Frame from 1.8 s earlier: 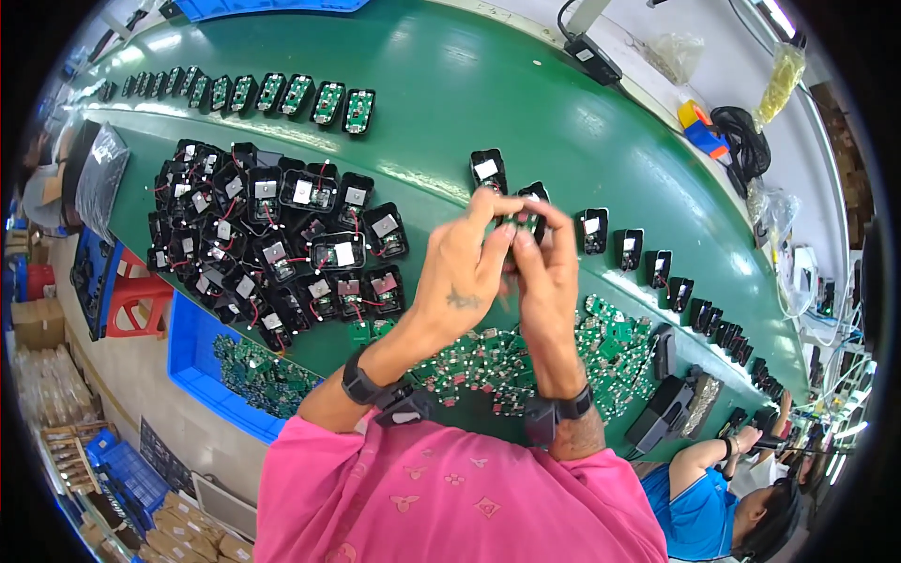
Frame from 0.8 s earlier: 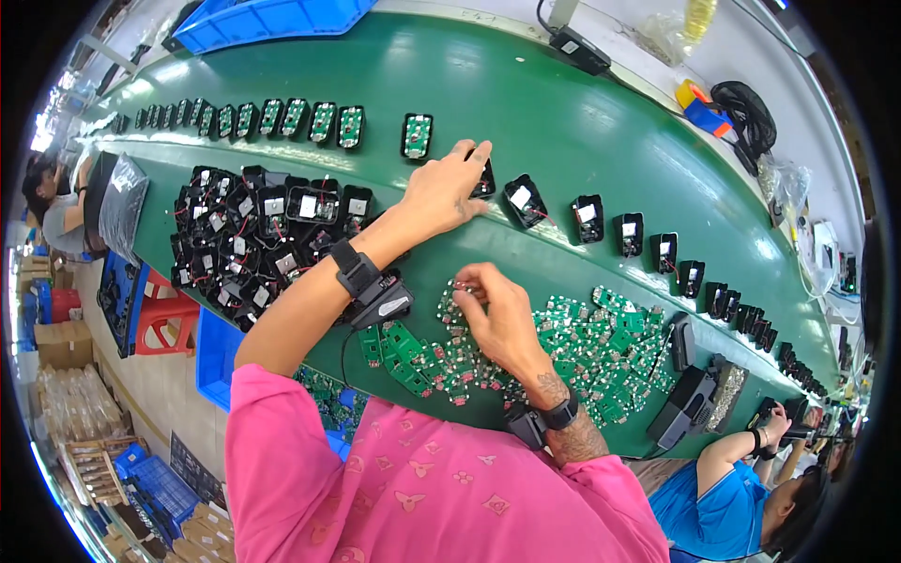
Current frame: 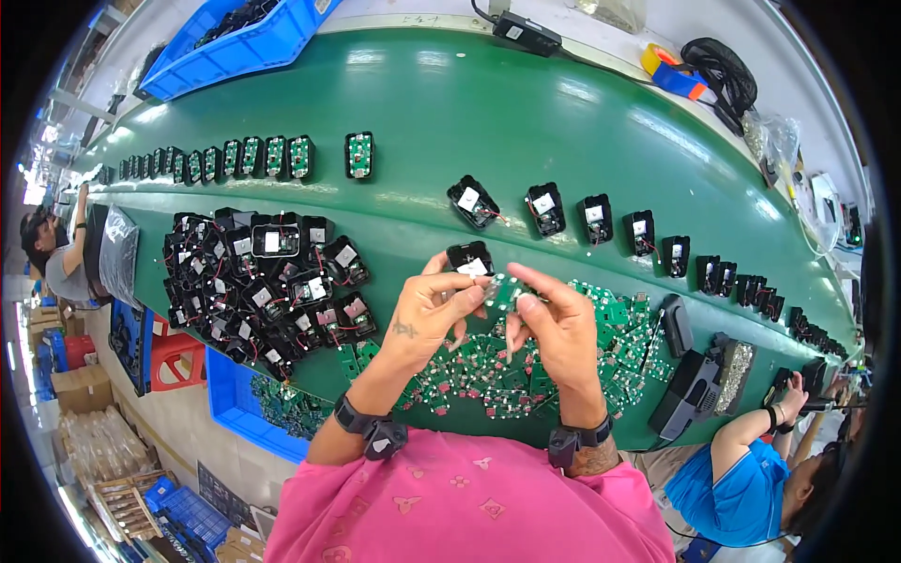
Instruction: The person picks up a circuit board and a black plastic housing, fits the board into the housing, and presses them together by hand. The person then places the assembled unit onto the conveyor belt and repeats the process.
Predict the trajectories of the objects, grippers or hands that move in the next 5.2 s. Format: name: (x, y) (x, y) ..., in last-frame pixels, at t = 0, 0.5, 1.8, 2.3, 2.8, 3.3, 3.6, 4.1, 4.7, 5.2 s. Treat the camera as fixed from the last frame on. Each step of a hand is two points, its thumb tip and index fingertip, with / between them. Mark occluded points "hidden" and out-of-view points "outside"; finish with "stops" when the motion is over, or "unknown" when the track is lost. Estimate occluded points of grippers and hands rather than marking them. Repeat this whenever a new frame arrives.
black plastic housing: (472, 265) (472, 269) (482, 272) (478, 268) (477, 274) (479, 280) (470, 275) (490, 280) (513, 274) (498, 269)
green circuit board: (504, 294) (500, 299) (481, 289) (483, 286) (478, 302) (478, 310) (474, 294) (500, 296) (508, 305) (499, 286)
left hand: (478, 297)/(487, 285) (473, 300)/(487, 287) (480, 294)/(477, 242) (474, 293)/(471, 241) (468, 305)/(469, 250) (465, 314)/(478, 265) (469, 299)/(472, 249) (484, 317)/(492, 255) (494, 302)/(514, 255) (477, 289)/(490, 238)
right hand: (516, 302)/(518, 268) (509, 304)/(513, 281) (484, 301)/(485, 281) (506, 298)/(510, 292) (494, 317)/(498, 319) (493, 325)/(499, 325) (494, 302)/(499, 307) (520, 295)/(522, 299) (515, 290)/(520, 304) (511, 298)/(517, 309)

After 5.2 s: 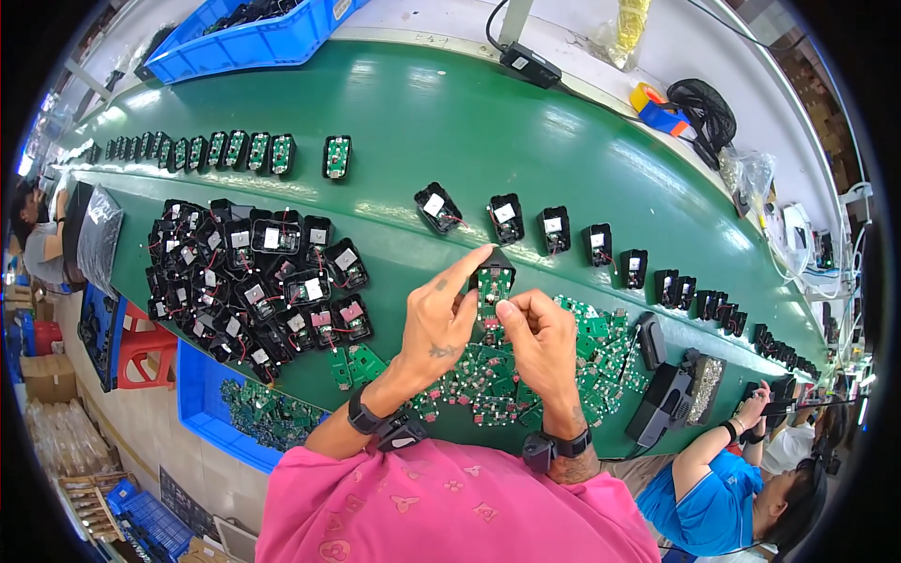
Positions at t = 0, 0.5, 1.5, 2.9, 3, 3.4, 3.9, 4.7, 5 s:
black plastic housing: (493, 277) (489, 288) (386, 172) (410, 169) (410, 169) (435, 177) (546, 323) (442, 197) (385, 153)
green circuit board: (493, 293) (489, 289) (386, 170) (415, 169) (415, 169) (442, 183) (443, 188) (444, 198) (386, 152)
green circuit board: hidden hidden hidden (484, 316) (477, 320) (468, 331) stops
left hand: (469, 297)/(485, 250) (479, 279)/(483, 258) (381, 161)/(383, 149) (451, 251)/(422, 193) (435, 211)/(406, 159) (429, 202)/(431, 159) (512, 335)/(524, 296) (419, 176)/(418, 167) (376, 137)/(368, 130)
right hand: (501, 306)/(504, 317) (499, 296)/(509, 281) (425, 286)/(434, 256) (489, 298)/(486, 290) (482, 303)/(480, 295) (489, 302)/(502, 279) (495, 338)/(528, 284) (520, 271)/(524, 245) (484, 310)/(496, 289)

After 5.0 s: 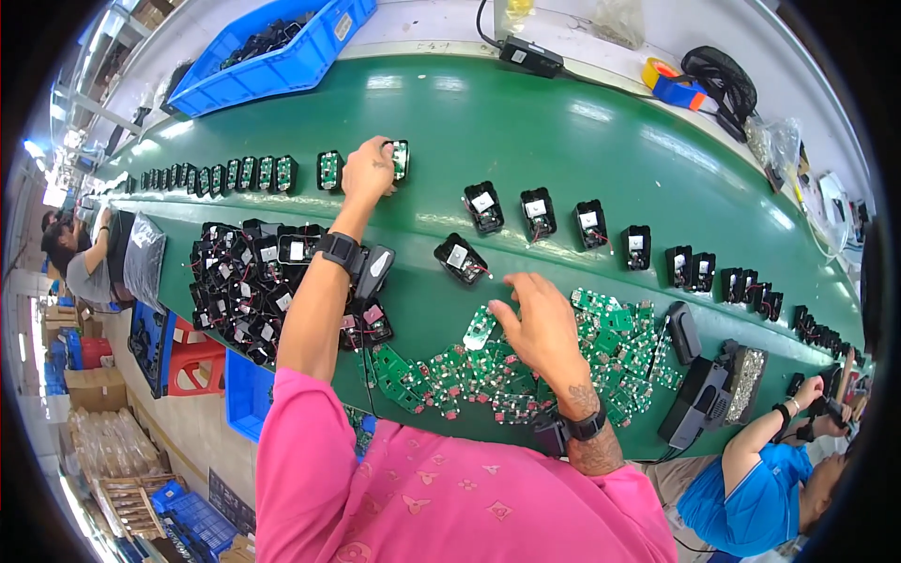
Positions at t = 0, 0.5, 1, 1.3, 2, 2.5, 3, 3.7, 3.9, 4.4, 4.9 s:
black plastic housing: (460, 259) (473, 267) (472, 272) (469, 271) (512, 274) (513, 275) (518, 279) (523, 291) (518, 287) (514, 286) (530, 287)
green circuit board: (480, 328) (482, 327) (484, 327) (480, 306) (513, 290) (515, 288) (516, 299) (516, 316) (517, 310) (516, 291) (545, 300)
left hand: (392, 146)/(386, 141) (489, 284)/(468, 221) (484, 300)/(495, 269) (494, 304)/(508, 279) (517, 309)/(510, 249) (512, 306)/(516, 254) (505, 315)/(527, 268) (503, 327)/(530, 285) (503, 324)/(531, 284) (508, 301)/(518, 263) (517, 313)/(531, 260)
right hand: (501, 305)/(513, 284) (501, 334)/(493, 308) (507, 331)/(503, 312) (506, 313)/(503, 293) (524, 306)/(526, 279) (532, 305)/(537, 300) (528, 319)/(533, 316) (527, 330)/(535, 333) (526, 324)/(533, 326) (533, 299)/(538, 297) (544, 303)/(539, 310)

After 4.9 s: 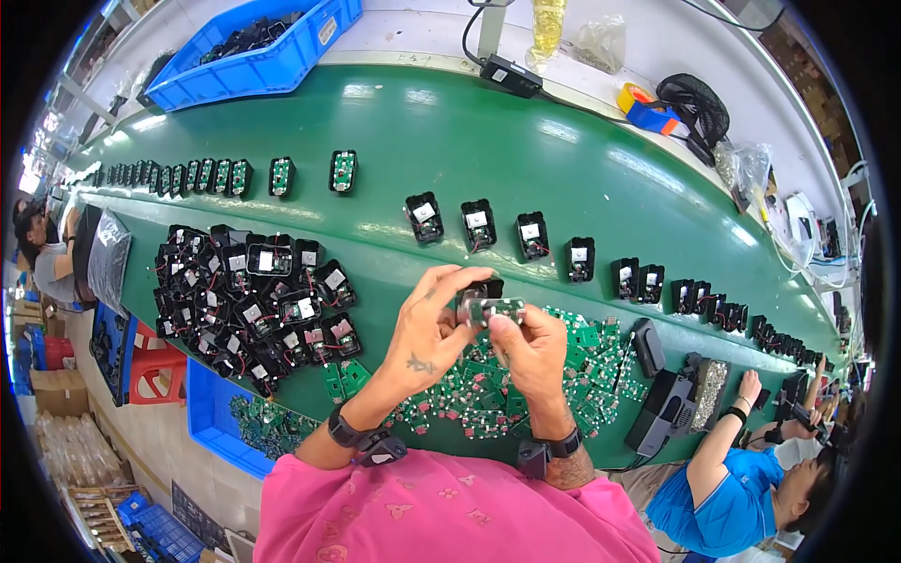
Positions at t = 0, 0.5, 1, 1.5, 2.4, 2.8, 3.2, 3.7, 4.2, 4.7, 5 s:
black plastic housing: (479, 298) (490, 295) (487, 307) (490, 305) (383, 193) (374, 201) stops
green circuit board: (494, 311) (493, 311) (487, 307) (490, 304) (383, 192) (374, 200) stops
black plastic housing: (424, 218) (424, 218) (424, 218) (424, 218) (424, 218) (425, 222) (457, 301) (435, 312) (392, 325) (453, 347) (468, 345)
green circuit board: hidden hidden hidden hidden hidden (428, 359) (427, 351) (425, 342) (424, 332) (496, 291) (484, 310)
left hand: (467, 327)/(481, 272) (467, 311)/(498, 269) (468, 318)/(475, 274) (470, 294)/(473, 275) (375, 175)/(373, 170) (410, 238)/(411, 170) (442, 327)/(438, 285) (446, 341)/(448, 280) (396, 331)/(414, 326) (462, 337)/(475, 349) (476, 326)/(487, 337)
right hand: (494, 316)/(490, 323) (494, 316)/(503, 344) (489, 304)/(501, 330) (488, 298)/(487, 262) (437, 363)/(433, 339) (445, 371)/(458, 356) (457, 330)/(467, 316) (453, 324)/(455, 318) (433, 354)/(433, 335) (511, 298)/(515, 284) (504, 324)/(506, 311)

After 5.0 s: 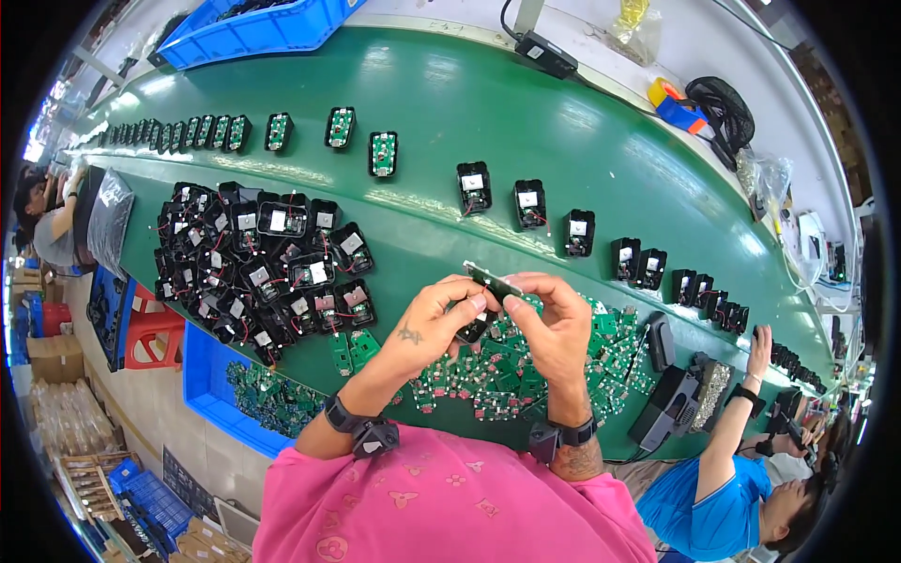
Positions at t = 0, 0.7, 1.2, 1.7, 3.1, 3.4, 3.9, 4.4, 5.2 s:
black plastic housing: (476, 318) (501, 296) (505, 275) (507, 273) (488, 268) (497, 268) (506, 267) (509, 264) (510, 274)
green circuit board: (493, 283) (496, 310) (499, 293) (496, 297) (489, 293) (493, 285) (516, 289) (509, 286) (510, 273)
left hand: (483, 299)/(493, 312) (486, 308)/(496, 266) (486, 294)/(487, 240) (476, 304)/(486, 244) (474, 297)/(494, 249) (484, 299)/(491, 245) (483, 301)/(513, 249) (481, 282)/(505, 237) (496, 272)/(498, 244)
right hand: (512, 300)/(516, 286) (521, 312)/(514, 298) (516, 302)/(518, 300) (503, 314)/(510, 313) (495, 307)/(496, 305) (508, 288)/(506, 290) (520, 299)/(518, 316) (513, 294)/(517, 311) (517, 276)/(518, 238)

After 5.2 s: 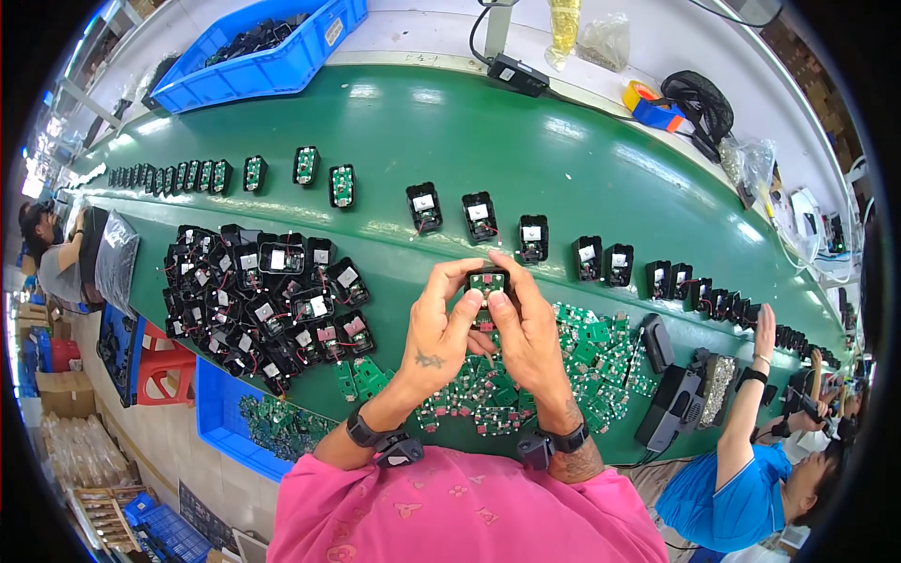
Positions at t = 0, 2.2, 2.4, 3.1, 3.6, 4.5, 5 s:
black plastic housing: (486, 291) (379, 192) stops
green circuit board: (486, 290) (379, 191) stops
black plastic housing: (424, 207) (445, 227) (450, 275) (484, 304) (498, 296) (489, 296) (481, 308)
green circuit board: hidden (493, 320) (502, 316) (473, 333) (498, 314) (491, 316) (482, 333)
left hand: (475, 291)/(476, 264) (456, 251)/(463, 224) (458, 287)/(469, 275) (477, 334)/(491, 314) (496, 329)/(487, 266) (471, 325)/(472, 265) (460, 344)/(489, 296)
right hand: (495, 292)/(495, 257) (495, 323)/(495, 296) (503, 326)/(503, 304) (487, 323)/(489, 309) (505, 313)/(513, 301) (499, 336)/(502, 334) (490, 344)/(496, 347)

